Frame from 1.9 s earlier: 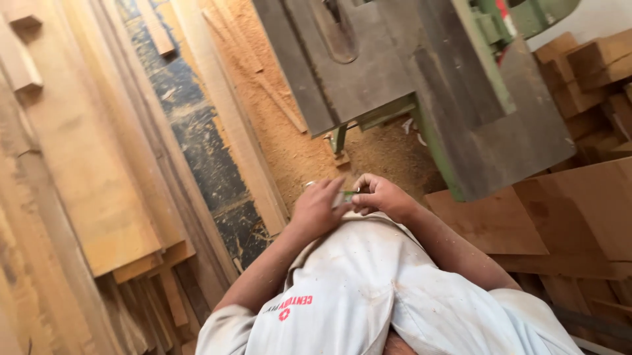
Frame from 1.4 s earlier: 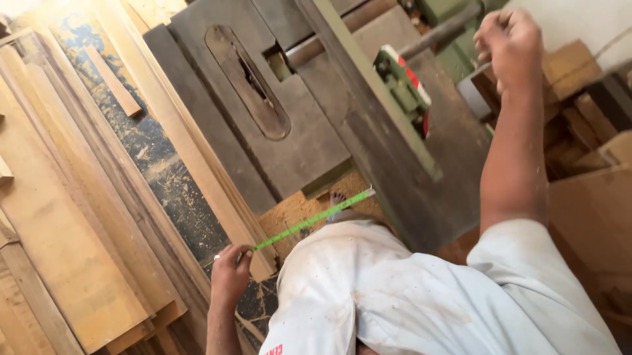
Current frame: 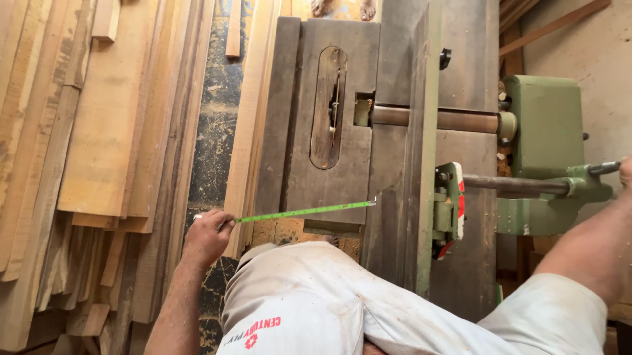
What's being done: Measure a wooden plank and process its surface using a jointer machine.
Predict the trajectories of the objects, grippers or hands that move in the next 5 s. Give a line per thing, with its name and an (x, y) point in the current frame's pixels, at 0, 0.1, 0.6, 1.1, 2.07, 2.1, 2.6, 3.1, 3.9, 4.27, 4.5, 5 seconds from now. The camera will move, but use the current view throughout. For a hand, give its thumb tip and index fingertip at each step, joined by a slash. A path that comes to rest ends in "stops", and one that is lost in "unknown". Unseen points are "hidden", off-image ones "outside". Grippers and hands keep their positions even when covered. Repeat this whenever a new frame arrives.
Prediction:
tape measure with green blade: (213, 222) (213, 217) (195, 206) (190, 213) (219, 174) (218, 174) (218, 168) (221, 166) (224, 160) (225, 154) (228, 157) (230, 157)
green metal saw fence: (423, 148) (423, 148) (423, 148) (423, 148) (391, 202) (392, 203) (387, 208) (388, 200) (386, 193) (387, 188) (387, 190) (389, 184)
metal fence locking lever: hidden hidden hidden (581, 186) hidden hidden hidden hidden hidden hidden (545, 203) hidden
left hand: (233, 220)/(233, 218) (232, 216)/(232, 215) (218, 206)/(219, 204) (211, 213)/(211, 213) (235, 177)/(232, 178) (236, 178)/(233, 177) (235, 172)/(233, 171) (237, 170)/(235, 169) (241, 165)/(238, 164) (243, 160)/(240, 160) stops

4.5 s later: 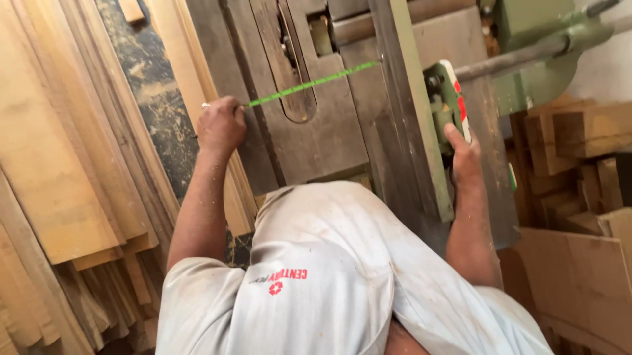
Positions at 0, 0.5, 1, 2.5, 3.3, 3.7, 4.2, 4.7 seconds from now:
tape measure with green blade: (221, 109) (223, 109) (218, 104) (216, 99) (217, 103) (216, 103) (216, 103) (213, 98)
green metal saw fence: (405, 77) (404, 70) (392, 69) (399, 70) (396, 71) (396, 75) (393, 70) (404, 67)
left hand: (240, 106)/(236, 106) (241, 103)/(237, 105) (237, 101)/(235, 101) (235, 98)/(229, 98) (236, 101)/(230, 101) (234, 99)/(228, 100) stops
right hand: (450, 123)/(449, 111) (457, 85)/(439, 84) (445, 88)/(429, 85) (329, 142)/(341, 153) (354, 136)/(362, 141) (340, 154)/(351, 159) (353, 150)/(361, 153) (319, 172)/(328, 175)

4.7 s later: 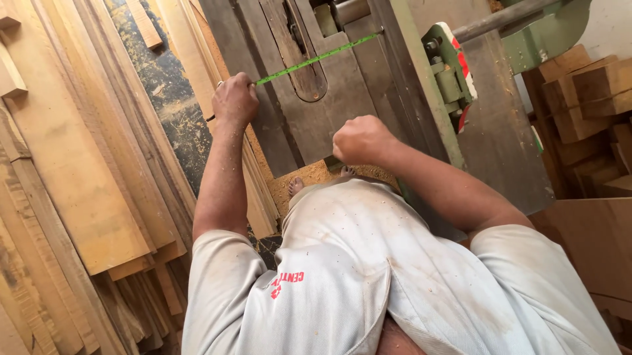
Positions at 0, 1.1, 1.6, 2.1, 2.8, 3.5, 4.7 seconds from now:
tape measure with green blade: (235, 87) (235, 185) (300, 251) (295, 255) (324, 234) (195, 185) (212, 117)
left hand: (252, 85)/(247, 86) (239, 178)/(240, 178) (304, 236)/(306, 239) (309, 255)/(302, 255) (332, 252)/(304, 190) (216, 177)/(215, 175) (228, 111)/(226, 113)

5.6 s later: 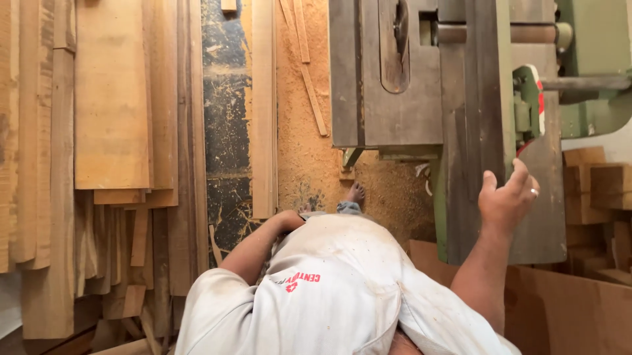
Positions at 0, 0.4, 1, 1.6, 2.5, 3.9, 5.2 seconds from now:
wide thick wooden plank: hidden hidden hidden (321, 33) (328, 159) (397, 297) (432, 246)
left hand: (308, 229)/(298, 227) (313, 221)/(299, 217) (281, 100)/(281, 101) (257, 42)/(261, 53) (316, 206)/(307, 191) outside/(314, 334) (397, 278)/(370, 247)
right hand: (487, 175)/(515, 164) (483, 181)/(515, 167) (481, 189)/(515, 174) (485, 204)/(508, 199) (378, 234)/(401, 211) (515, 248)/(520, 238) (445, 327)/(436, 308)

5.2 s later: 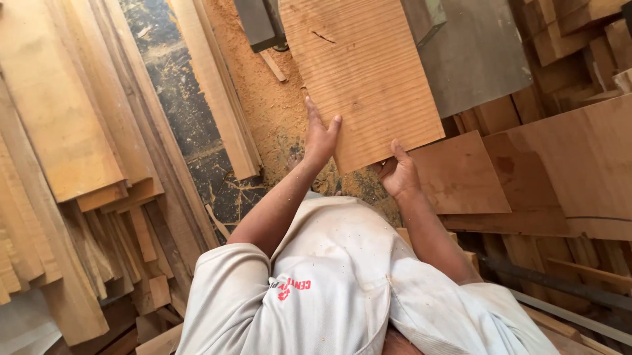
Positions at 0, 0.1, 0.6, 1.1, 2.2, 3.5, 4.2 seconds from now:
wide thick wooden plank: (357, 64) (356, 62) (350, 47) (344, 26) outside outside outside
left hand: (340, 117)/(303, 98) (339, 114)/(302, 96) (328, 84)/(291, 73) (320, 68)/(282, 57) (316, 35)/(275, 25) (333, 80)/(306, 40) (332, 68)/(294, 26)
right hand: (397, 140)/(389, 135) (397, 139)/(388, 132) (379, 128)/(374, 125) (368, 113)/(362, 113) (350, 74)/(348, 86) (382, 59)/(364, 10) (382, 50)/outside

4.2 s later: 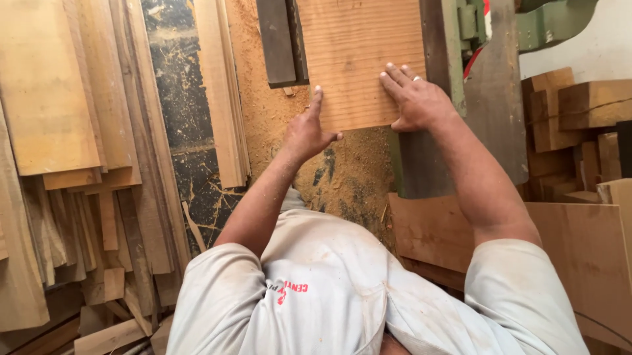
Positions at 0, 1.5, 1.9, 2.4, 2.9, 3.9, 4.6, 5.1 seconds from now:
wide thick wooden plank: (362, 41) (356, 7) outside outside outside outside outside hidden
left hand: (344, 135)/(315, 85) (315, 34)/(295, 17) (312, 10)/outside (323, 37)/(301, 6) (328, 22)/outside outside outside outside
right hand: (395, 128)/(382, 72) (393, 96)/(378, 39) (389, 71)/(375, 12) (388, 42)/outside (389, 17)/outside outside unknown

